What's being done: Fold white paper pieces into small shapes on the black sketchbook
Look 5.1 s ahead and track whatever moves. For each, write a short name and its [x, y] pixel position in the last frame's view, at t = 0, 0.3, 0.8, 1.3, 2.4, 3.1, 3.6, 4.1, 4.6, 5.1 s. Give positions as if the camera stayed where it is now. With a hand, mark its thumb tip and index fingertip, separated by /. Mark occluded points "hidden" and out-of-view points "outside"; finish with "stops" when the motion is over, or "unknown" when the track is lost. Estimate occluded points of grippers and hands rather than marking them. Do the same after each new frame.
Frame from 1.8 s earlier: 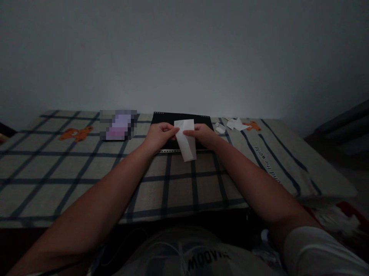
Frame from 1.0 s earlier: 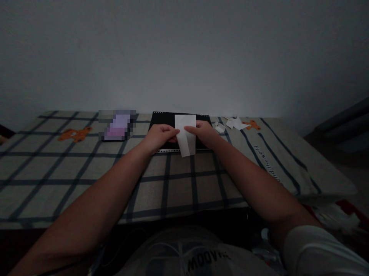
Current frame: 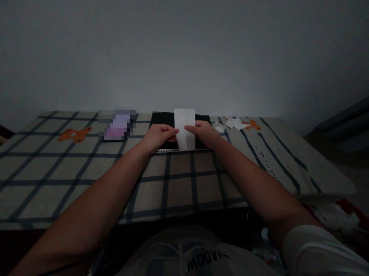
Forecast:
white paper sheet: [186, 129] [184, 127] [185, 125] [185, 122] [182, 115] [182, 115] [180, 117] [181, 117] [183, 115] [184, 115]

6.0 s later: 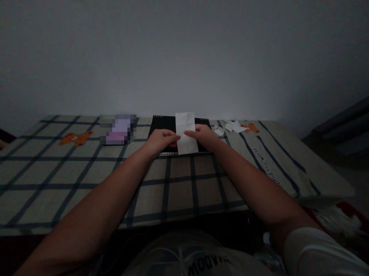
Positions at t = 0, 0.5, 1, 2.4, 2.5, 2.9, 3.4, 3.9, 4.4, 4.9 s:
white paper sheet: [186, 133] [184, 136] [186, 142] [184, 138] [184, 133] [185, 128] [184, 125] [176, 119] [180, 131] [181, 129]
left hand: [182, 136]/[178, 137] [179, 131]/[175, 133] [182, 134]/[177, 136] [172, 124]/[169, 122] [172, 125]/[169, 122] [183, 134]/[181, 130] [186, 137]/[184, 121] [175, 133]/[178, 125] [175, 136]/[177, 130] [172, 132]/[175, 126]
right hand: [183, 133]/[183, 133] [181, 137]/[182, 137] [184, 131]/[183, 131] [185, 132]/[186, 134] [186, 129]/[187, 131] [185, 126]/[184, 125] [182, 125]/[184, 131] [189, 120]/[181, 122] [191, 126]/[193, 129] [196, 126]/[195, 125]

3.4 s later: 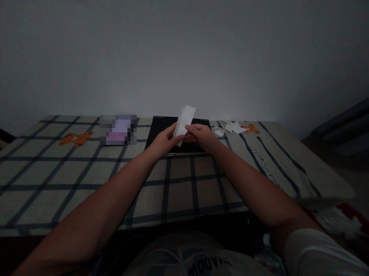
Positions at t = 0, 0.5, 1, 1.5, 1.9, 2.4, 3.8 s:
white paper sheet: [184, 126] [176, 120] [180, 132] [182, 129] [180, 142] [179, 134] [178, 143]
left hand: [186, 138]/[184, 122] [176, 133]/[178, 125] [175, 137]/[177, 131] [172, 133]/[175, 127] [179, 134]/[184, 141] [183, 134]/[181, 138] [176, 126]/[173, 128]
right hand: [183, 126]/[184, 131] [189, 121]/[182, 122] [192, 127]/[193, 130] [196, 127]/[196, 125] [193, 129]/[193, 130] [185, 125]/[187, 131] [178, 139]/[180, 140]

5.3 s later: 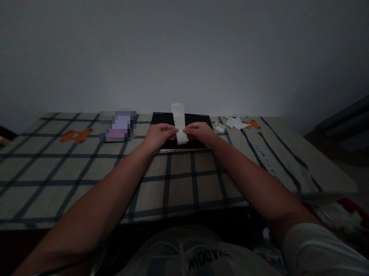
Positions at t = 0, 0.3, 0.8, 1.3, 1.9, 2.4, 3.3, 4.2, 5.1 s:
white paper sheet: [179, 123] [179, 119] [180, 115] [182, 112] [181, 117] [181, 126] [181, 127] [180, 123] [181, 118]
left hand: [179, 130]/[176, 130] [179, 130]/[176, 130] [180, 132]/[177, 132] [182, 134]/[178, 134] [179, 132]/[176, 135] [179, 126]/[178, 128] [175, 120]/[179, 124] [174, 124]/[171, 125] [176, 127]/[171, 121]
right hand: [182, 132]/[183, 132] [183, 132]/[184, 132] [182, 132]/[184, 131] [184, 131]/[185, 129] [182, 130]/[184, 130] [182, 130]/[183, 131] [182, 128]/[184, 130] [187, 124]/[189, 125] [186, 127]/[190, 122]

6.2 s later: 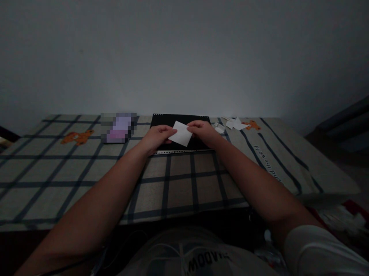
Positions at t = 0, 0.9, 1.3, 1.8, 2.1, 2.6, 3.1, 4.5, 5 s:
white paper sheet: [181, 133] [178, 131] [178, 124] [178, 131] [176, 136] [179, 146] [181, 143] [181, 146] [179, 142]
left hand: [179, 130]/[175, 131] [175, 127]/[172, 127] [177, 129]/[171, 131] [174, 127]/[171, 129] [171, 129]/[171, 129] [178, 134]/[179, 137] [181, 136]/[178, 138] [181, 134]/[179, 137] [178, 131]/[177, 133]
right hand: [186, 129]/[186, 128] [184, 131]/[187, 130] [184, 128]/[190, 128] [183, 130]/[187, 131] [183, 136]/[185, 135] [181, 134]/[181, 134] [183, 133]/[184, 133] [182, 136]/[184, 136] [186, 135]/[188, 136]

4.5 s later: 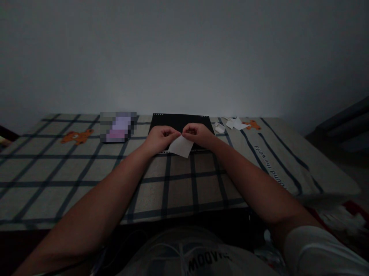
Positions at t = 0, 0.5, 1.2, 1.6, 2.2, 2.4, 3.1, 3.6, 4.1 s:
white paper sheet: [181, 146] [179, 141] [177, 136] [178, 132] [179, 134] [180, 138] [182, 140] stops
left hand: [181, 134]/[179, 137] [178, 131]/[177, 133] [177, 127]/[175, 126] [172, 128]/[172, 128] [175, 133]/[176, 130] [176, 135]/[177, 132] [179, 137]/[180, 134] stops
right hand: [182, 135]/[184, 136] [186, 134]/[188, 135] [184, 130]/[185, 132] [182, 135]/[181, 127] [185, 134]/[181, 133] stops

